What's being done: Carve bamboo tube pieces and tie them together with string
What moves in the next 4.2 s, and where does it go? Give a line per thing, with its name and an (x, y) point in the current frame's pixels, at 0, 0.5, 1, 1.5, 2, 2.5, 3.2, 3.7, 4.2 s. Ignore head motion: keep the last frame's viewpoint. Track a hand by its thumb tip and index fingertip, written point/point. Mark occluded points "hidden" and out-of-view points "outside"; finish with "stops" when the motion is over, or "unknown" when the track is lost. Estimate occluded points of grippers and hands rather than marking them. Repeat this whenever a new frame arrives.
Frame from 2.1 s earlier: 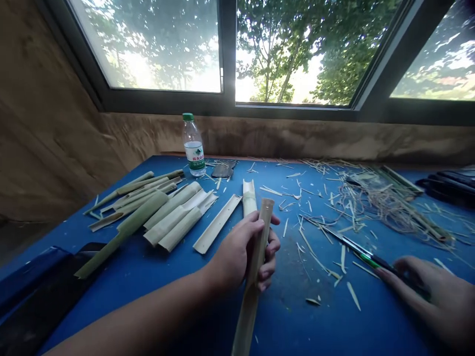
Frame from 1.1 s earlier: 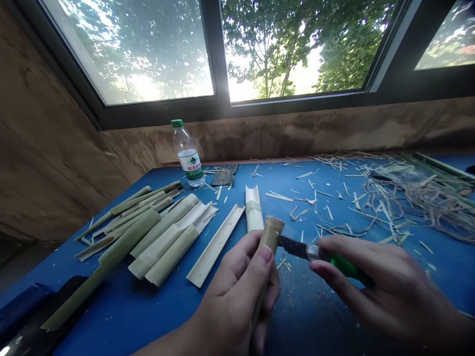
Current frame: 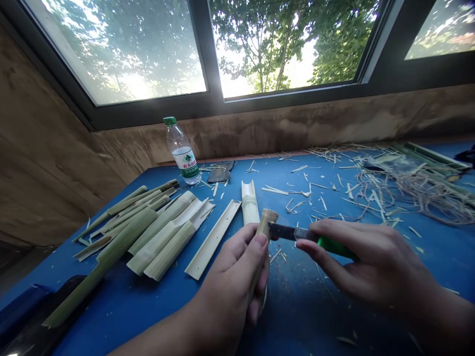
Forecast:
green and black utility knife: (315, 238) (311, 243) (330, 211) (317, 218) (329, 212) (308, 242) (311, 240) (312, 230) (332, 233)
long half-split bamboo tube: (254, 277) (252, 293) (249, 292) (251, 300) (238, 304) (246, 302) (246, 306) (250, 303) (260, 304)
left hand: (267, 229)/(276, 243) (271, 232)/(276, 260) (268, 232)/(280, 246) (274, 235)/(281, 253) (259, 222)/(272, 242) (264, 228)/(282, 249) (268, 230)/(281, 254) (272, 237)/(283, 263) (283, 244)/(291, 272)
right hand: (304, 243)/(308, 240) (295, 254)/(302, 252) (317, 218)/(320, 220) (305, 226)/(311, 228) (315, 220)/(320, 228) (296, 251)/(300, 248) (297, 249)/(302, 247) (304, 236)/(308, 236) (293, 247)/(301, 235)

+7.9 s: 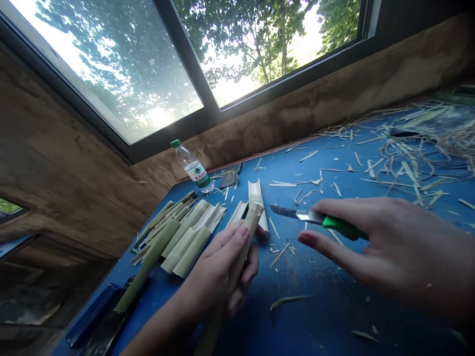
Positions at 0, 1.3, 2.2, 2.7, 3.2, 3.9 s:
green and black utility knife: hidden (348, 198) (312, 216) (305, 235) (307, 238) (304, 234)
long half-split bamboo tube: (232, 277) (264, 311) (262, 299) (261, 298) (260, 303) (255, 303)
left hand: (250, 222)/(266, 236) (277, 242)/(293, 262) (270, 243)/(287, 269) (266, 239)/(284, 262) (270, 245)/(287, 274) (261, 235)/(284, 255)

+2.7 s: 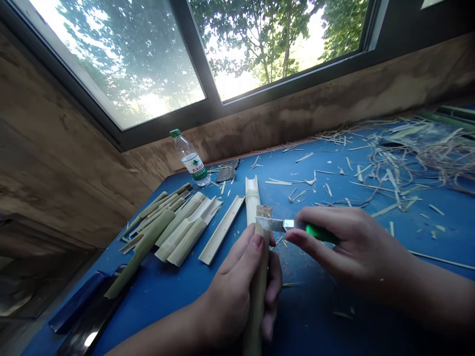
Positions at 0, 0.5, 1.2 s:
left hand: (265, 229)/(280, 252) (269, 234)/(282, 261) (260, 226)/(280, 246)
right hand: (284, 236)/(301, 242) (295, 223)/(307, 227) (286, 238)/(302, 239)

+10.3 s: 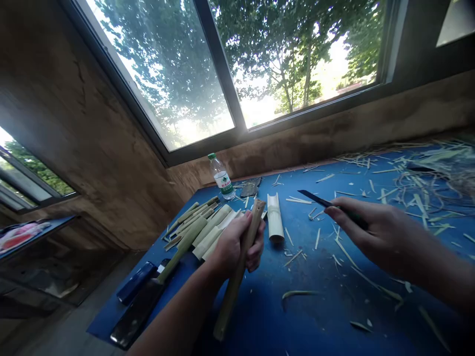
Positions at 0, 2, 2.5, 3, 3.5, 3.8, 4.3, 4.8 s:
green and black utility knife: (338, 210) hidden hidden (340, 207) (352, 206) (337, 225) (335, 231) (347, 231)
long half-split bamboo tube: (239, 269) (227, 287) stops
short notched bamboo tube: (206, 206) (206, 206) (209, 207) (202, 183) (257, 230) (254, 214) (260, 219) (264, 233)
left hand: (252, 206)/(260, 229) (173, 226)/(170, 221) (201, 207)/(200, 203) (207, 191)/(204, 187) (266, 203)/(280, 211) (257, 229)/(267, 213) (266, 228)/(268, 211) (272, 239)/(280, 216)

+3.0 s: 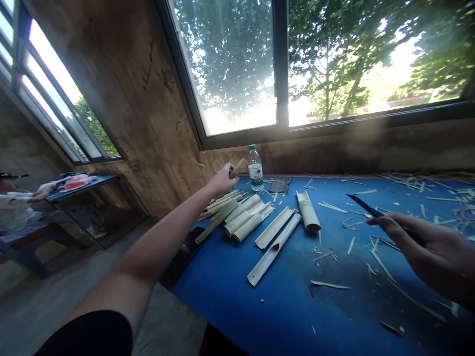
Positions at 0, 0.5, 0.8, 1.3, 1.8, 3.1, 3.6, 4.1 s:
green and black utility knife: (387, 220) (414, 218) (395, 230) (390, 236) (405, 238) (415, 220) (394, 222) (394, 229)
short notched bamboo tube: (236, 170) (289, 222) (291, 207) (294, 213) (296, 227) (279, 220) (314, 261) (306, 240)
left hand: (245, 177)/(242, 173) (319, 196)/(329, 207) (311, 216)/(324, 204) (313, 218)/(324, 202) (314, 230)/(332, 210) (307, 219)/(308, 207) (324, 253)/(356, 235) (327, 235)/(332, 230)
right hand: (377, 222)/(369, 222) (401, 218)/(383, 217) (384, 236)/(369, 224) (380, 243)/(363, 225) (366, 241)/(367, 228) (366, 224)/(379, 234) (365, 222)/(364, 225) (385, 220)/(380, 217)

